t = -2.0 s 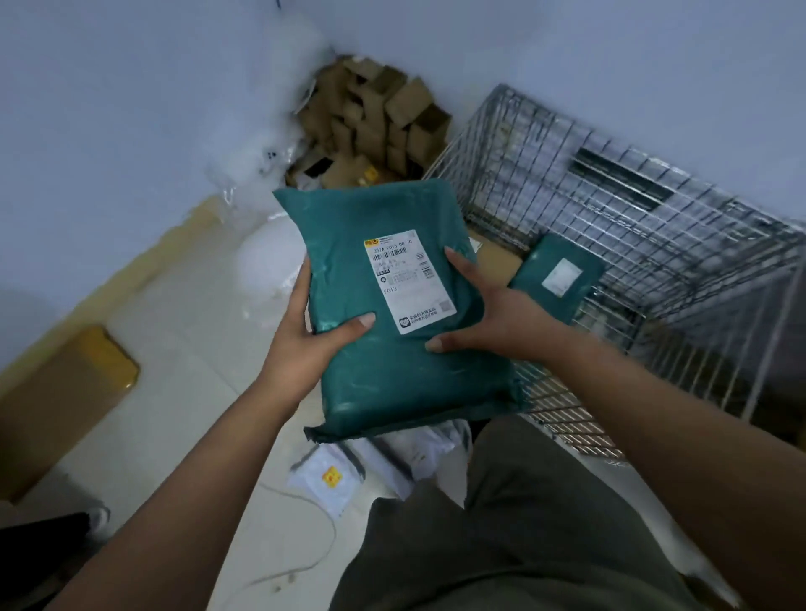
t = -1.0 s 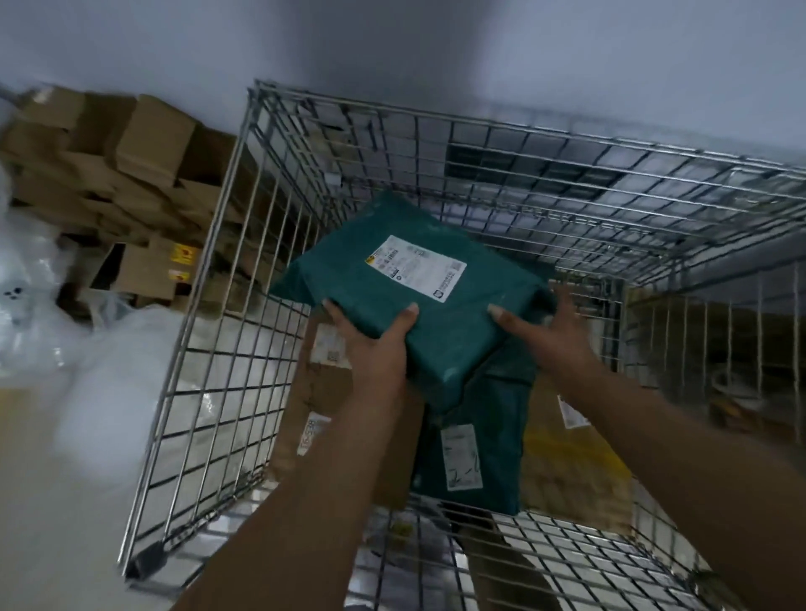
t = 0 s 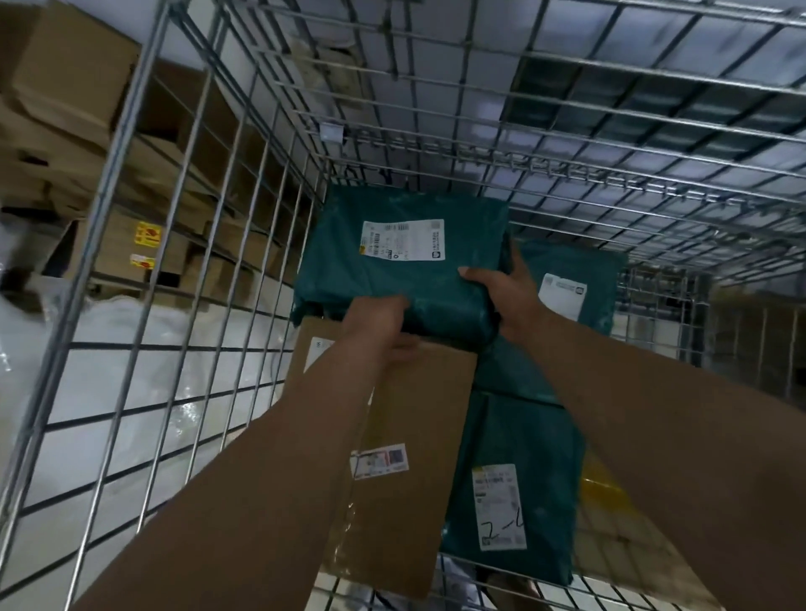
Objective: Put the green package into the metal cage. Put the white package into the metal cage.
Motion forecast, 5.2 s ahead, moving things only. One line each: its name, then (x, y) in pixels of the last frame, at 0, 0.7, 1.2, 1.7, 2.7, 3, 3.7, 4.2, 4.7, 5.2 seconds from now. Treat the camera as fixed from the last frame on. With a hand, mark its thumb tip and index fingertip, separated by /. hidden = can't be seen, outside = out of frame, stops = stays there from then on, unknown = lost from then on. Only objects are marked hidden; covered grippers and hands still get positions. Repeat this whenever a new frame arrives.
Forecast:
left hand: (412, 302)/(404, 304) (386, 294)/(380, 275) (316, 398)/(296, 333) outside outside outside outside outside outside unknown
right hand: (454, 273)/(496, 237) (445, 301)/(468, 249) (376, 373)/(373, 312) unknown

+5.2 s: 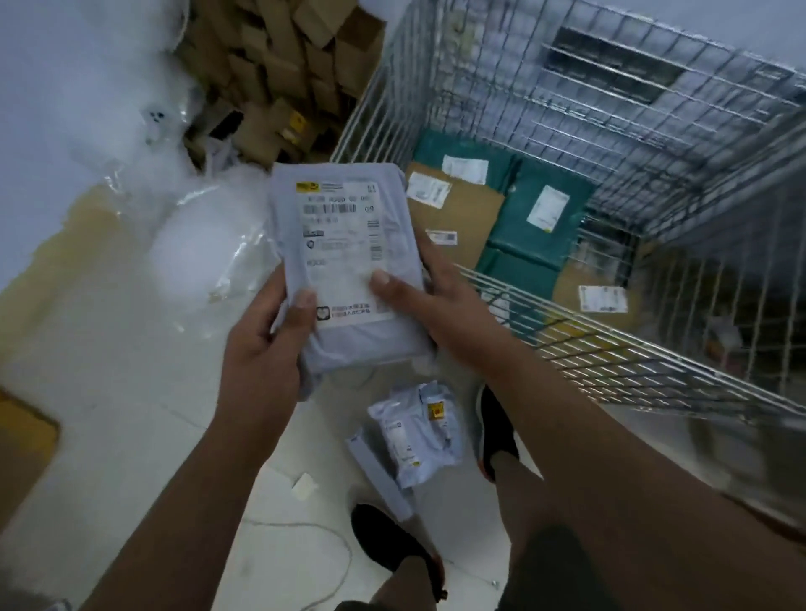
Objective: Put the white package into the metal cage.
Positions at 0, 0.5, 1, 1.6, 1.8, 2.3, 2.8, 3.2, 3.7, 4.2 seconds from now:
small white mailer package: (349, 262) (577, 183) (500, 290) (494, 287) (500, 286) (620, 235) (585, 244) (595, 236) stops
left hand: (305, 288)/(306, 249) (552, 187)/(544, 189) (501, 293)/(487, 283) (496, 290)/(482, 270) (506, 274)/(500, 262) (622, 226)/(618, 205) (583, 243)/(586, 227) (579, 229)/(581, 217) (501, 167)/(506, 156) (342, 424)/(345, 404)
right hand: (373, 271)/(386, 216) (600, 193)/(625, 162) (510, 297)/(515, 289) (498, 292)/(504, 274) (505, 282)/(515, 274) (631, 231)/(644, 235) (592, 243)/(611, 235) (604, 224)/(626, 213) (524, 180)/(522, 175) (414, 414)/(408, 388)

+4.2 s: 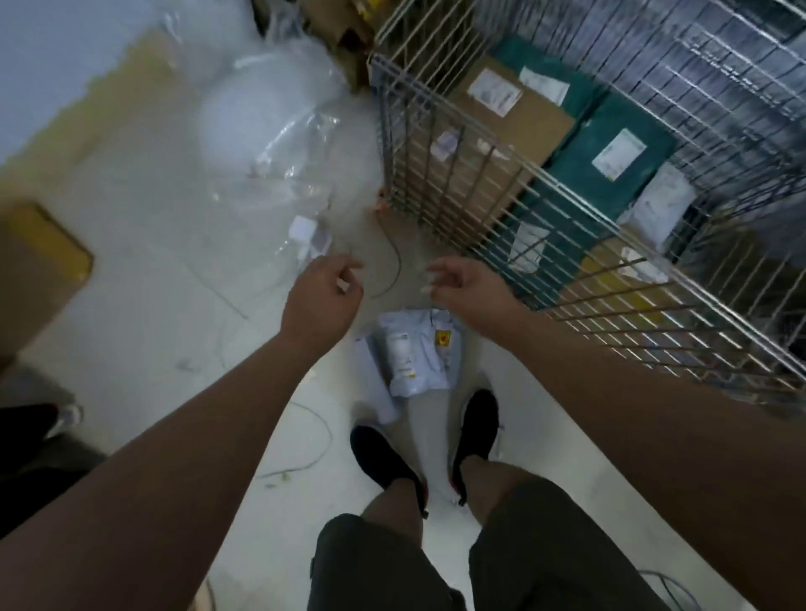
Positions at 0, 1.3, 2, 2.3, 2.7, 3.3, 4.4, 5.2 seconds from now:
crumpled white mailer package: (411, 354) (398, 320) (414, 131) (626, 29) (786, 155) (725, 211) (704, 221) (697, 227)
left hand: (354, 284)/(362, 267) (376, 332)/(372, 326) (358, 141)/(344, 91) (578, 38)/outside (776, 157)/(792, 116) (701, 211)/(702, 198) (636, 228)/(650, 203) (638, 229)/(658, 207)
right hand: (427, 292)/(427, 271) (393, 336)/(418, 299) (389, 177)/(511, 86) (609, 62)/outside (803, 139)/outside (711, 210)/(786, 193) (691, 213)/(757, 206) (685, 218)/(749, 213)

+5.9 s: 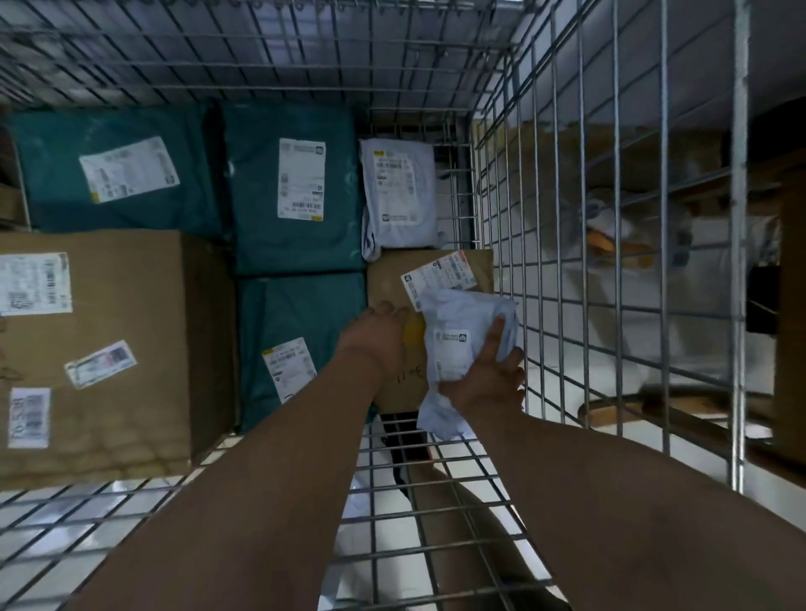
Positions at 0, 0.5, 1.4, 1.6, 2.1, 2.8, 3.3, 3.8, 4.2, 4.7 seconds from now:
long narrow white package with fragile sticker: (287, 571) (287, 571) (287, 571) (287, 571) (261, 562) outside outside outside (10, 466) (460, 188)
left hand: (393, 342)/(405, 306) (412, 384)/(414, 331) outside outside outside outside outside unknown
right hand: (434, 376)/(506, 316) (439, 384)/(494, 312) outside outside outside/(266, 568) outside outside outside outside/(88, 453) (456, 237)/(503, 190)

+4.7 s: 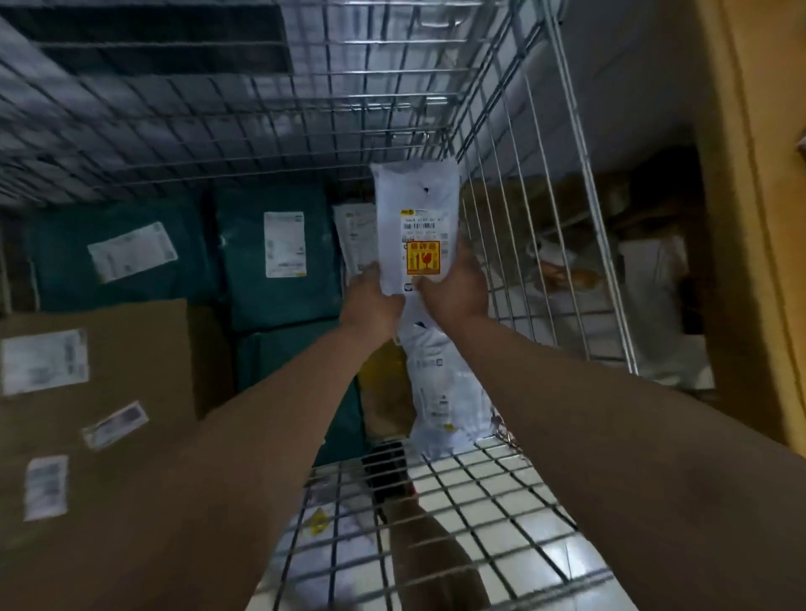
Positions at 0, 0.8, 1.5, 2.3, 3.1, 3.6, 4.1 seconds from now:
long narrow white package with fragile sticker: (418, 239) (414, 218) (410, 224) (411, 253) stops
wide white package with fragile sticker: (321, 542) (321, 542) (321, 542) (321, 542) (321, 542) (310, 543) (300, 535)
left hand: (399, 294)/(393, 270) (419, 282)/(388, 243) (387, 292)/(394, 253) (196, 375)/(181, 321) outside (303, 610)/(262, 597) (306, 594)/(259, 588)
right hand: (419, 278)/(451, 238) (409, 264)/(438, 213) (407, 263)/(430, 226) (211, 370)/(221, 322) outside (330, 579)/(306, 525) (322, 577)/(306, 522)

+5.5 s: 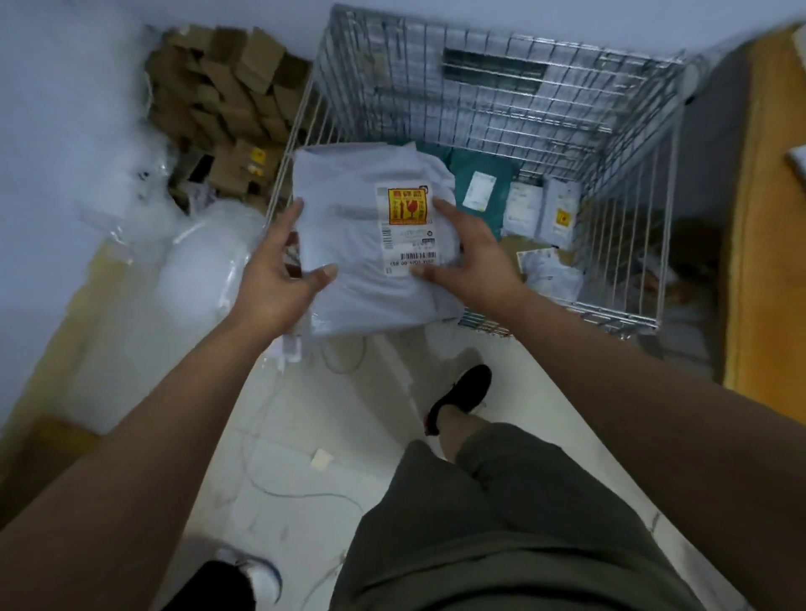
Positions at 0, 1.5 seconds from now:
wide white package with fragile sticker: (374, 239) (451, 276)
left hand: (335, 263)/(297, 199) (440, 270)/(430, 252)
right hand: (415, 269)/(440, 201) (461, 278)/(486, 251)

